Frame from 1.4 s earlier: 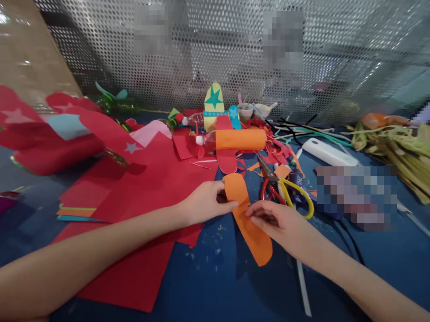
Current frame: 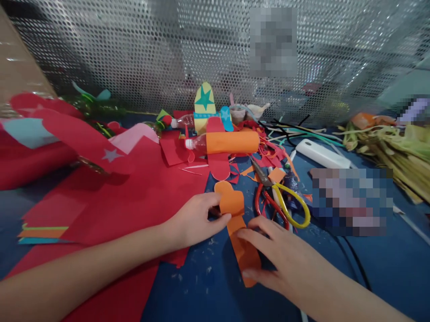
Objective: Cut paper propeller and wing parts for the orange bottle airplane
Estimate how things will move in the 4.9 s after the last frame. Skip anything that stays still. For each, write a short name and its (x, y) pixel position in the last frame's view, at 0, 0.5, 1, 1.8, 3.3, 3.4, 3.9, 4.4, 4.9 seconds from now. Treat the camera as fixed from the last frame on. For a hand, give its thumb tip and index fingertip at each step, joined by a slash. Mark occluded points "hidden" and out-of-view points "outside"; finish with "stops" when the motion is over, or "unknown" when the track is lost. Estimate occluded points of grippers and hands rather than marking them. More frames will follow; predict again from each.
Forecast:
long orange paper wing piece: (230, 200) (223, 205) (220, 212) (219, 292) stops
orange paper wing piece: (246, 252) (267, 212) (257, 198) (262, 209) stops
red paper sheet: (138, 194) (138, 194) (138, 194) (146, 220) (150, 150) stops
stack of colored paper sheets: (47, 232) (47, 232) (47, 232) hidden (138, 221) (139, 220) (130, 219) (134, 213) (129, 217)
left hand: (228, 215)/(230, 214) (223, 206)/(224, 213) (228, 216)/(226, 191) (96, 212)/(111, 185) (133, 241)/(133, 224) (132, 239)/(134, 219) (120, 230)/(138, 223) (124, 229)/(136, 214) (116, 224)/(133, 214)
right hand: (248, 271)/(235, 242) (267, 219)/(254, 205) (266, 208)/(254, 190) (259, 234)/(249, 208) (262, 241)/(250, 210) (262, 241)/(249, 211) (161, 253)/(152, 257) (140, 245)/(143, 241) (144, 221)/(143, 226)

